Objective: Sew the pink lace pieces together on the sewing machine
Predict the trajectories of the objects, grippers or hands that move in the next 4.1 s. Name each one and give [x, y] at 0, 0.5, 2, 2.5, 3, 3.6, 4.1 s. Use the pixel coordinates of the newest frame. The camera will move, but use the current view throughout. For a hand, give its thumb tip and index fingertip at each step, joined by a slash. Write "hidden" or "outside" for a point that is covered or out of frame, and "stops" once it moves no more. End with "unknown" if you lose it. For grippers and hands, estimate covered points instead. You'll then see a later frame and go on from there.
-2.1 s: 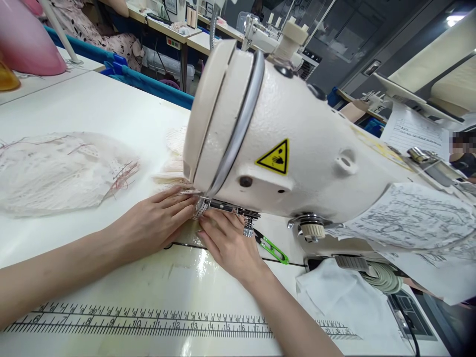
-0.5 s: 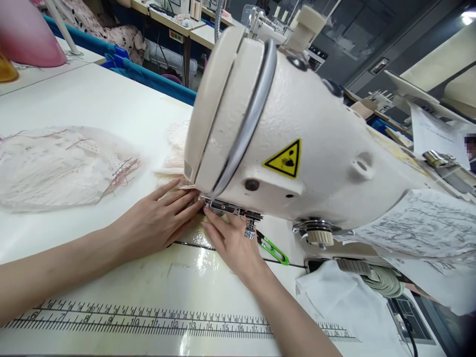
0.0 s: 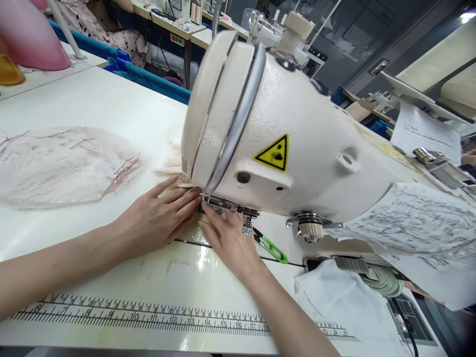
sheer pink lace panel: hidden hidden hidden hidden hidden [128, 245] [129, 234]
right hand: [202, 220]/[204, 206] [209, 217]/[209, 206] [216, 216]/[212, 211] [216, 216]/[212, 209] [222, 213]/[215, 208] [225, 222]/[208, 215] [221, 219]/[207, 208]

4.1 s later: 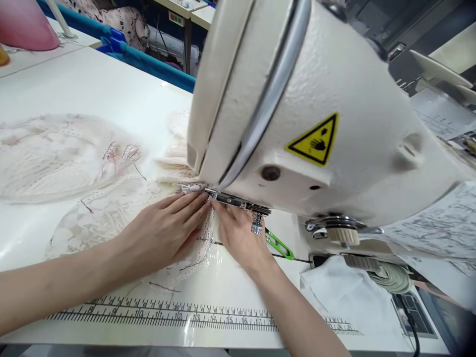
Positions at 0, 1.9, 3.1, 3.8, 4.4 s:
sheer pink lace panel: [130, 230] [140, 220] [134, 214] [132, 213] [130, 210]
left hand: [201, 227]/[213, 208] [177, 253]/[178, 248] [187, 236]/[202, 230] [182, 232]/[201, 225] [175, 222]/[196, 213]
right hand: [226, 214]/[211, 202] [220, 231]/[212, 232] [211, 233]/[203, 235] [209, 231]/[200, 235] [204, 223]/[194, 225]

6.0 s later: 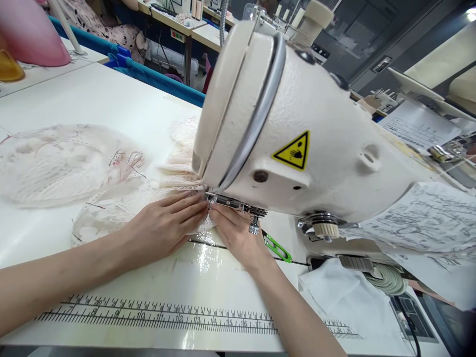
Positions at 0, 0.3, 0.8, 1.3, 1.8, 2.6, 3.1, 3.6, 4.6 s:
left hand: [194, 223]/[208, 211] [188, 221]/[204, 213] [182, 217]/[201, 209] [181, 216]/[203, 208] [191, 222]/[204, 206] [198, 222]/[206, 206] [195, 224]/[204, 218] [191, 219]/[203, 208] [195, 220]/[205, 206]
right hand: [218, 215]/[208, 214] [214, 217]/[204, 214] [204, 219]/[197, 227] [203, 221]/[194, 227] [209, 220]/[201, 225] [217, 216]/[212, 215] [216, 217]/[207, 214] [209, 219]/[200, 219] [217, 223]/[203, 221]

